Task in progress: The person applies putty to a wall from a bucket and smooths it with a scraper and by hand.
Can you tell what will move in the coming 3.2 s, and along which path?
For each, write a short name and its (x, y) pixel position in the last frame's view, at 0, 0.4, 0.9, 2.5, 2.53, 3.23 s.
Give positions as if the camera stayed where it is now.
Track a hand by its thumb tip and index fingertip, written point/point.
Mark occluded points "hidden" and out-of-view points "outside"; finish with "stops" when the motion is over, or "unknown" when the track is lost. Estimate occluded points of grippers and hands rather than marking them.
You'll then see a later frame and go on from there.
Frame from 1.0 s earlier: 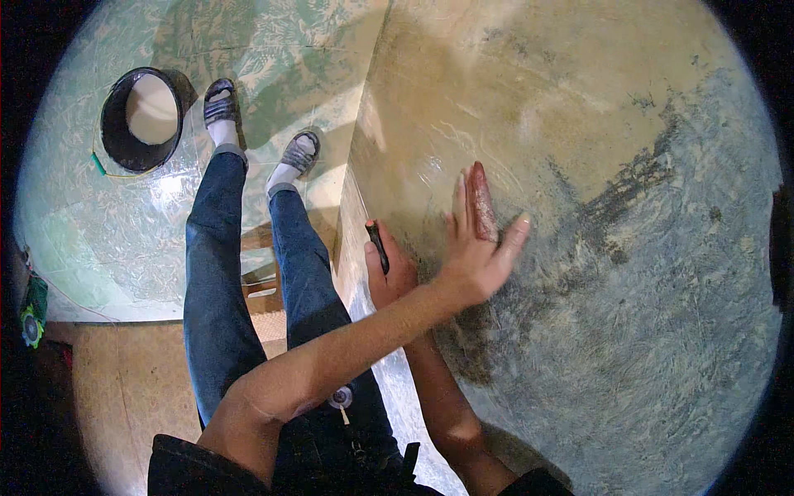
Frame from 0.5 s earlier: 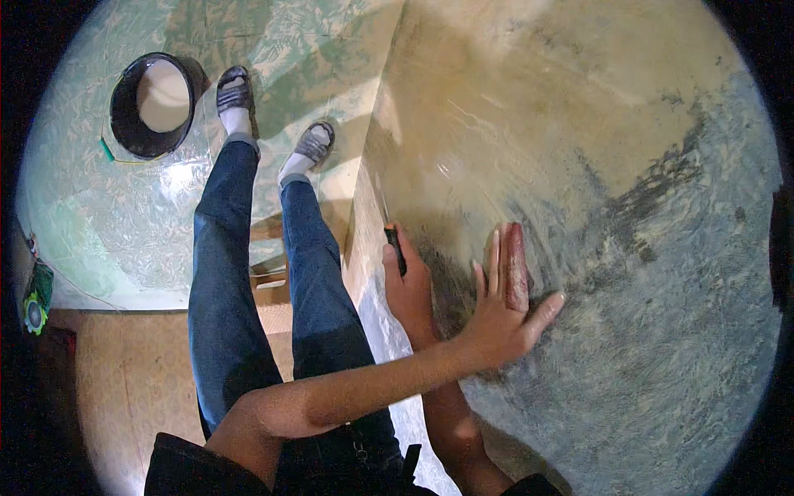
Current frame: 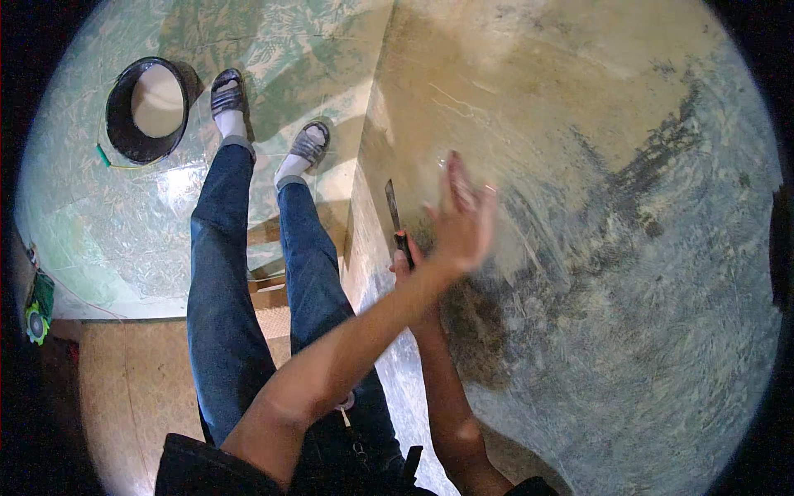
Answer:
metal scraper with black and orange handle: (398, 228) (411, 232) (410, 243) (399, 231) (403, 231) (398, 226)
left hand: (512, 210)/(469, 170) (500, 210)/(461, 182) (490, 260)/(468, 227) (521, 175)/(493, 136) (512, 164)/(478, 129) (524, 145)/(478, 108)
right hand: (403, 255)/(407, 236) (410, 258)/(416, 239) (394, 266)/(399, 248) (413, 276)/(418, 256) (409, 277)/(414, 257) (401, 280)/(401, 265)

